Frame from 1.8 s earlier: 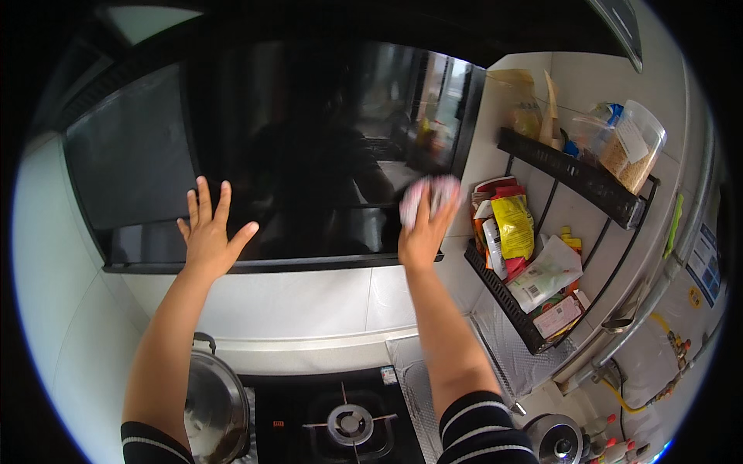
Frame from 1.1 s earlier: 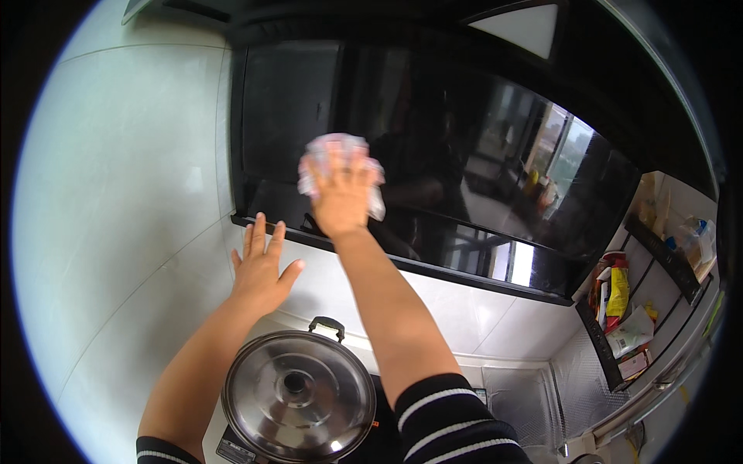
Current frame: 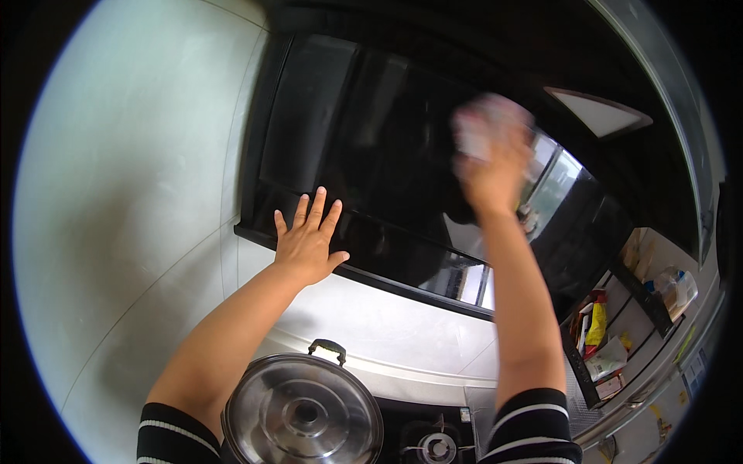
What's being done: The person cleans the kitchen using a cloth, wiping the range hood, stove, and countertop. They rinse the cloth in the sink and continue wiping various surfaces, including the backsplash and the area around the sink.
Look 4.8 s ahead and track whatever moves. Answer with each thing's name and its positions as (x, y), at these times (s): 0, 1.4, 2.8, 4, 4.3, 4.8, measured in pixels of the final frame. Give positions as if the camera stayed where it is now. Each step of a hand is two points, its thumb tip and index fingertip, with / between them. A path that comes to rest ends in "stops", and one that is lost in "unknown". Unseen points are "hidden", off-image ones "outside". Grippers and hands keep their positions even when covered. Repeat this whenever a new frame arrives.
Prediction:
pink and white cloth: (492, 130) (538, 277) (540, 298) (280, 238) (333, 238) hidden
left hand: (349, 256)/(341, 206) (318, 301)/(311, 252) (365, 317)/(360, 279) (237, 333)/(226, 304) (284, 315)/(269, 278) (580, 129)/(596, 6)
right hand: (476, 157)/(489, 118) (533, 298)/(529, 284) (541, 314)/(539, 297) (289, 234)/(279, 223) (342, 232)/(336, 220) (714, 242)/(716, 229)

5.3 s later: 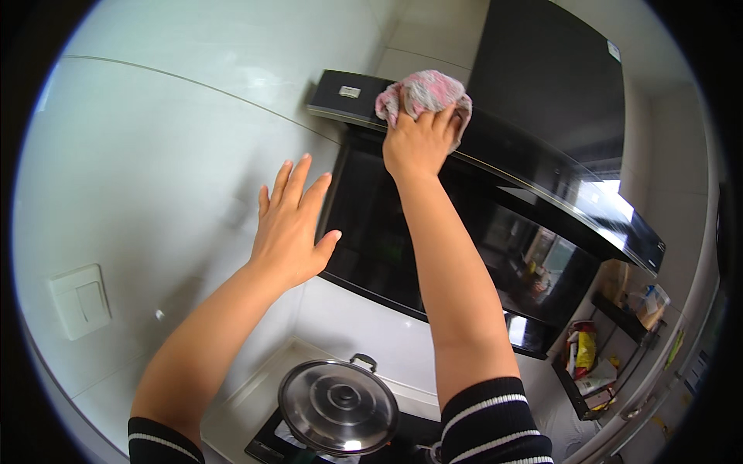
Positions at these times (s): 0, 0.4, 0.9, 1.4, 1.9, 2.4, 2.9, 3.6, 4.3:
pink and white cloth: (424, 102) (297, 128) (608, 294) (489, 190) (332, 151) (596, 259) (645, 324) outside outside
left hand: (338, 233)/(336, 177) (246, 225)/(238, 170) (281, 194)/(279, 140) (363, 189)/(368, 133) (302, 162)/(307, 115) (476, 222)/(492, 172) (516, 302)/(532, 260) outside outside
right hand: (395, 119)/(403, 98) (303, 153)/(303, 143) (619, 281)/(615, 276) (497, 173)/(506, 176) (333, 138)/(334, 131) (609, 255)/(608, 241) (650, 324)/(652, 309) outside outside

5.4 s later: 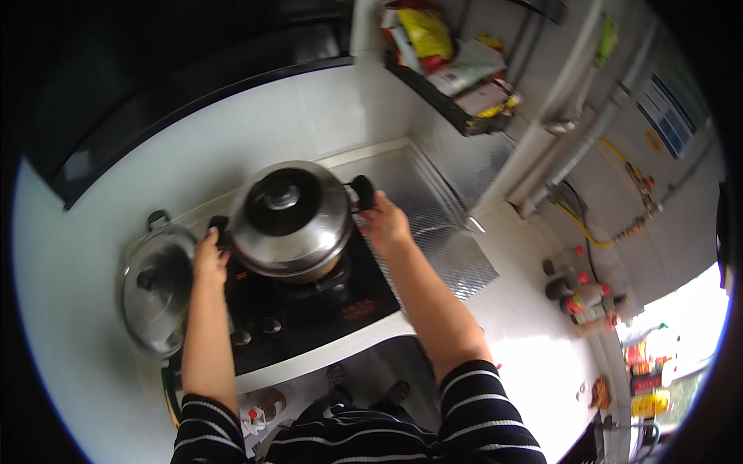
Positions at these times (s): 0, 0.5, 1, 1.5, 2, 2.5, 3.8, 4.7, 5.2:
pink and white cloth: hidden (470, 348) (440, 258) (473, 268) (535, 299) (519, 267) (520, 319) (542, 304) (567, 363)
dark sauce bottle with red cap: (564, 287) (564, 287) (564, 287) (564, 287) (564, 287) (564, 287) (565, 278) (576, 274) (576, 274)
left hand: (210, 226)/(214, 230) (367, 336)/(364, 312) (404, 317)/(400, 303) (434, 320)/(435, 296) (443, 308)/(441, 275) (439, 308)/(436, 270) (551, 288)/(548, 274) (542, 289)/(547, 281) (526, 319)/(534, 312)
right hand: (378, 193)/(362, 197) (449, 352)/(459, 340) (414, 273)/(421, 258) (454, 278)/(461, 266) (509, 293)/(521, 288) (496, 274)/(506, 265) (543, 298)/(551, 294) (535, 309)/(546, 302) (556, 361)/(564, 360)

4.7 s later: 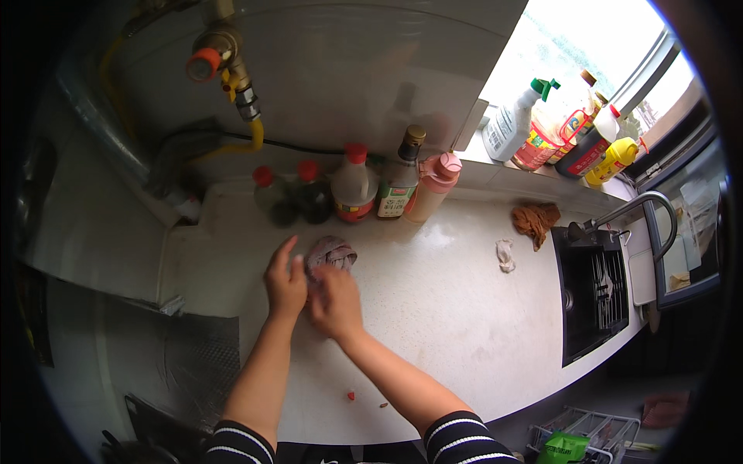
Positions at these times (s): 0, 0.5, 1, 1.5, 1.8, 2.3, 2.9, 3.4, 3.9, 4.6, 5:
pink and white cloth: (331, 258) (450, 259) (243, 286) (453, 253) (331, 310) (356, 273) (325, 244) (324, 225) (359, 277) (367, 260) (355, 210)
dark sauce bottle with red cap: (312, 195) (312, 195) (312, 195) (312, 195) (312, 195) (306, 227) (266, 245) (273, 245) (318, 189) (312, 188) (312, 188)
translucent white jug with red cap: (354, 187) (354, 187) (354, 187) (354, 187) (354, 187) (354, 187) (354, 187) (354, 187) (354, 187) (338, 222) (294, 250)
left hand: (299, 259)/(296, 239) (326, 308)/(325, 289) (245, 338)/(235, 321) (255, 334)/(242, 318) (312, 241)/(286, 213) (308, 218)/(290, 201) (264, 233)/(247, 222) (274, 238)/(259, 223) (325, 177)/(303, 165) (335, 240)/(324, 235) (292, 264)/(282, 258)
right hand: (318, 291)/(323, 264) (431, 284)/(440, 270) (243, 314)/(229, 291) (439, 254)/(450, 241) (321, 329)/(305, 308) (343, 293)/(340, 270) (315, 259)/(314, 234) (317, 240)/(314, 218) (354, 296)/(347, 274) (354, 268)/(354, 251) (342, 214)/(345, 196)

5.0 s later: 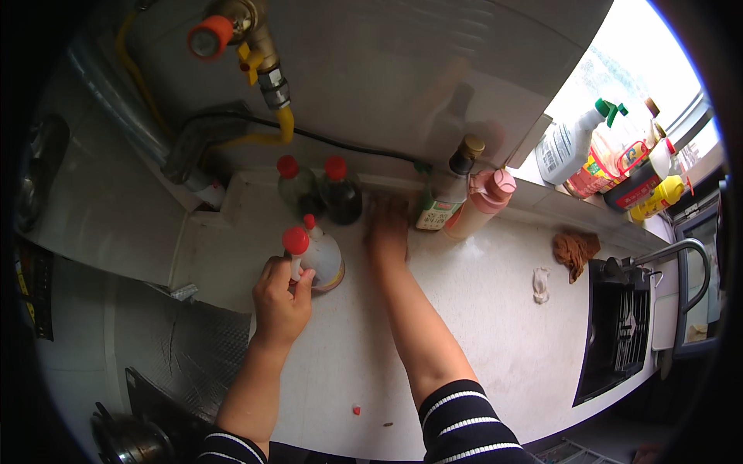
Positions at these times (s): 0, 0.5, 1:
pink and white cloth: (387, 216) (395, 233) (450, 283)
translucent white jug with red cap: (315, 258) (315, 247) (374, 223)
left hand: (311, 273)/(301, 265) (327, 273)/(289, 239) (386, 251)/(350, 209)
right hand: (373, 219)/(377, 200) (376, 247)/(381, 223) (439, 293)/(447, 273)

